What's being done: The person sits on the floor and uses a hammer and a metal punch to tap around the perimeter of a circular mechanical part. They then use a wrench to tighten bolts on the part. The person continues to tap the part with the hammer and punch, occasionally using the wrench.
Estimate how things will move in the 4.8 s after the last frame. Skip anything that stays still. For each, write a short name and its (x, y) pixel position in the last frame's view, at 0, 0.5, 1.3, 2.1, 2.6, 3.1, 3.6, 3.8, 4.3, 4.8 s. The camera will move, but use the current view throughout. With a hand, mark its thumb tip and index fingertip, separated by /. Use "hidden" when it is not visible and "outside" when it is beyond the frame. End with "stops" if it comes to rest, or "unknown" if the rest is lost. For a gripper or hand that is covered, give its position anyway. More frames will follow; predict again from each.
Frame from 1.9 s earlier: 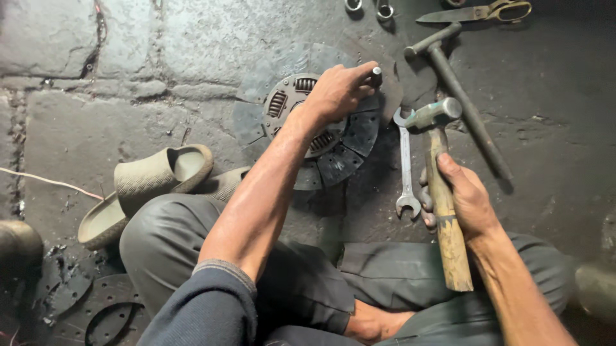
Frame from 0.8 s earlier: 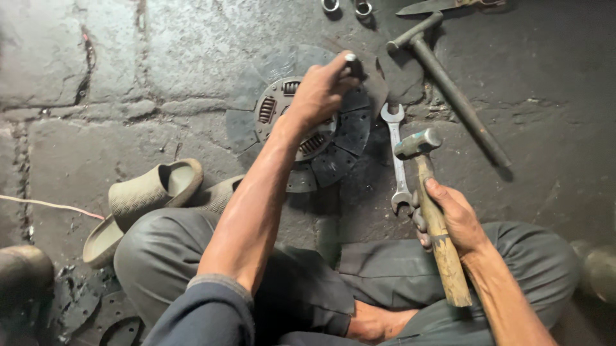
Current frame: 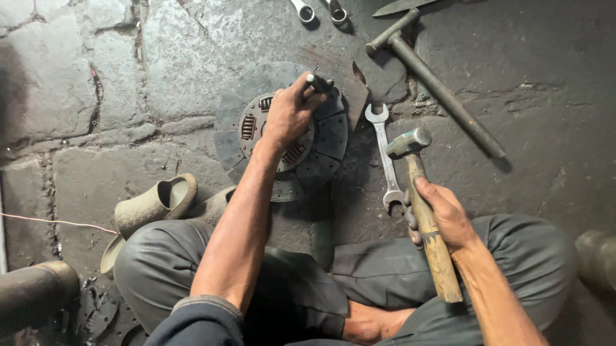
wooden-handled hammer: (424, 211) (418, 213) (387, 143) (397, 161) (375, 147) (388, 141) (435, 90) (393, 140) (383, 139) (390, 131)
metal punch: (318, 83) (306, 83) (317, 87) (302, 90) (301, 94) (304, 93) (309, 92) (304, 93) (303, 92) (288, 96)
clutch disc with springs: (281, 132) (281, 132) (281, 132) (281, 132) (281, 132) (281, 132) (281, 132) (281, 132) (281, 132) (295, 122)
left hand: (325, 96)/(321, 82) (332, 93)/(328, 82) (345, 95)/(346, 82) (350, 95)/(347, 80) (347, 94)/(346, 84) (343, 90)/(347, 78) (349, 96)/(350, 86) (341, 93)/(350, 79) (348, 96)/(352, 79) (243, 122)/(238, 139)
right hand: (421, 180)/(408, 202) (413, 180)/(403, 204) (376, 111)/(373, 139) (388, 121)/(383, 152) (350, 108)/(360, 135) (380, 103)/(379, 134) (376, 101)/(386, 113) (381, 106)/(378, 133) (361, 108)/(374, 134) (364, 100)/(373, 126)

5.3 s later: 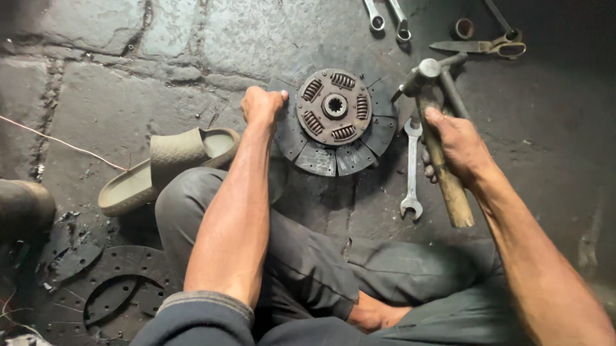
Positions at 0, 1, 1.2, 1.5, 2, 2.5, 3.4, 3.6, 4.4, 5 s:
wooden-handled hammer: (441, 142) (480, 122) (470, 96) (472, 130) (452, 147) (435, 117) (434, 120) (513, 112) (459, 113) (458, 84)
clutch disc with springs: (334, 107) (338, 105) (339, 105) (342, 104) (344, 96) (348, 99) (341, 97) (341, 98) (340, 91) (340, 90)
left hand: (285, 93)/(266, 101) (287, 90)/(267, 97) (288, 91)/(267, 98) (288, 88)/(267, 94) (293, 90)/(271, 96) (296, 86)/(275, 92) (288, 73)/(277, 93) (288, 72)/(276, 92) (288, 69)/(275, 90) (289, 67)/(276, 89)
right hand: (430, 110)/(424, 137) (488, 103)/(469, 129) (452, 73)/(456, 99) (476, 95)/(464, 123) (443, 121)/(433, 146) (419, 80)/(413, 111) (426, 84)/(415, 116) (500, 44)/(472, 85) (454, 84)/(445, 119) (457, 46)/(446, 86)

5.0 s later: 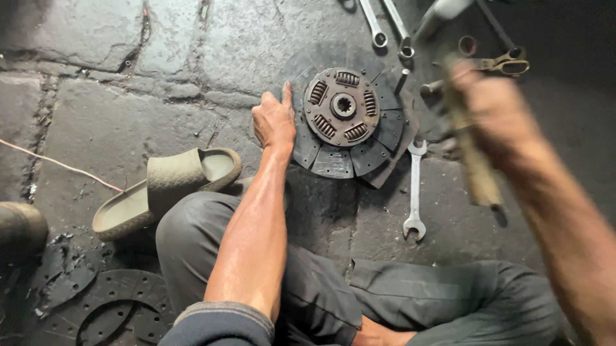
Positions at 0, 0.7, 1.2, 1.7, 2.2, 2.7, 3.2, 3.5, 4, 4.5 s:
wooden-handled hammer: (464, 106) (487, 120) (475, 205) (463, 192) (457, 201) stops
clutch disc with springs: (342, 107) (347, 112) (341, 115) (336, 115) (324, 124) (265, 130) (276, 132) (278, 132) (311, 141) (308, 142)
short metal socket: hidden hidden hidden hidden hidden (394, 140) (358, 137) (358, 142) hidden hidden
left hand: (289, 81)/(275, 103) (293, 83)/(278, 103) (290, 91)/(275, 111) (287, 91)/(270, 101) (279, 95)/(258, 120) (230, 89)/(193, 107) (238, 94)/(207, 106) (240, 92)/(214, 107) (284, 89)/(254, 99) (280, 93)/(250, 103)
right hand: (464, 69)/(451, 108) (488, 79)/(473, 123) (470, 182)/(463, 207) (433, 210)/(452, 197) (378, 260)/(380, 254) (389, 146)/(391, 136) (345, 143)/(352, 127) (346, 150)/(354, 130) (376, 170)/(382, 154) (355, 312)/(354, 304)

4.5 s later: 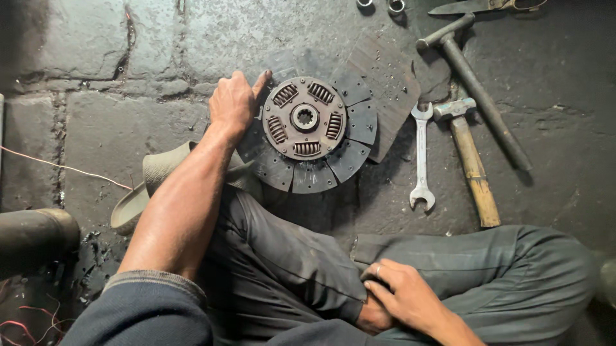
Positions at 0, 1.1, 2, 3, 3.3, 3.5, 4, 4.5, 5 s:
clutch disc with springs: (305, 120) (313, 115) (342, 103) (337, 105) (335, 108) (332, 108) (338, 80) (223, 59) (231, 75)
double open-ended wrench: (422, 157) (425, 153) (420, 150) (425, 136) (418, 152) (426, 128) (433, 171) (428, 177) (428, 177)
left hand: (268, 74)/(242, 89) (276, 59)/(248, 76) (296, 23)/(289, 25) (288, 36)/(271, 48) (293, 32)/(276, 43) (287, 33)/(271, 46) outside outside (188, 20)/(188, 38)
right hand: (366, 285)/(366, 277) (418, 165)/(450, 155) (423, 191)/(432, 165) (423, 192)/(433, 160) (416, 191)/(431, 159) (429, 189)/(441, 157) (434, 190)/(449, 169) (361, 144)/(376, 118) (399, 99)/(391, 87)

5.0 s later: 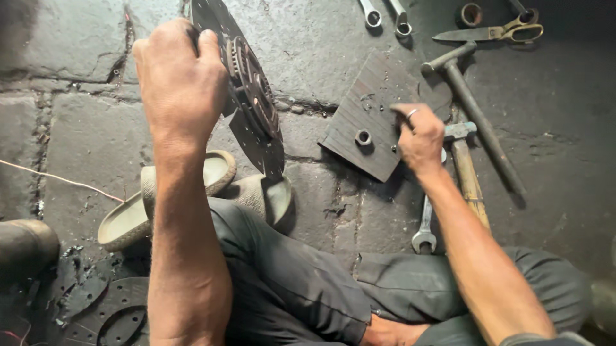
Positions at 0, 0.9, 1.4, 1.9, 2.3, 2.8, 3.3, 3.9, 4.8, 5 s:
clutch disc with springs: (244, 88) (246, 94) (257, 100) (259, 99) (292, 84) (353, 115) (343, 125) stops
short metal socket: (364, 139) (364, 139) (364, 139) (376, 134) (394, 124) hidden hidden hidden hidden hidden
left hand: (206, 31)/(203, 49) (235, 40)/(217, 34) (257, 39)/(238, 39) (246, 42)/(232, 50) (232, 25)/(243, 38) (297, 81)/(298, 91) (293, 105)/(288, 109) (293, 95)/(290, 89) (289, 90)/(273, 82) (287, 88)/(275, 84)
right hand: (403, 118)/(396, 107) (413, 153)/(404, 133) (414, 189)/(403, 177) (375, 140)/(380, 122) (395, 140)/(371, 144) (399, 165)/(402, 155) (387, 172)/(391, 163) (387, 169)/(394, 157) stops

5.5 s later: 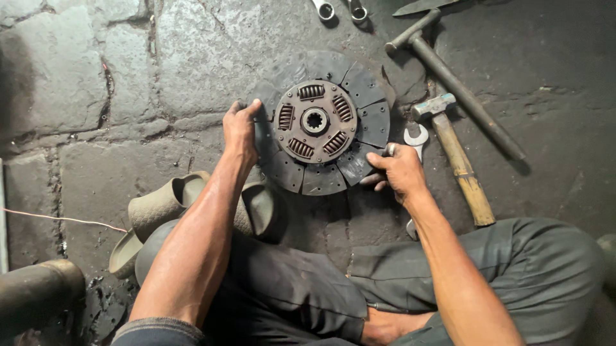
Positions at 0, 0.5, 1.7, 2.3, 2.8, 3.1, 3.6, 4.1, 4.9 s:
wooden-handled hammer: (459, 161) (459, 161) (459, 161) (459, 161) (459, 161) (459, 161) (459, 161) (448, 154) (452, 149)
metal punch: hidden hidden (396, 144) (389, 103) (382, 103) (378, 101) (369, 98) (374, 105) (287, 161)
left hand: (258, 100)/(243, 99) (261, 98)/(255, 97) (272, 97)/(258, 97) (274, 99)/(258, 100) (274, 98)/(260, 100) (284, 95)/(285, 73) (371, 120)/(359, 66) (375, 113)/(378, 98) (288, 175)/(277, 162)
right hand: (370, 154)/(370, 158) (367, 322)/(368, 297) (396, 153)/(394, 142) (389, 108)/(386, 100) (389, 102)/(382, 98) (382, 101)/(370, 92) (382, 122)/(370, 47) (428, 132)/(436, 123) (436, 155)/(469, 137)

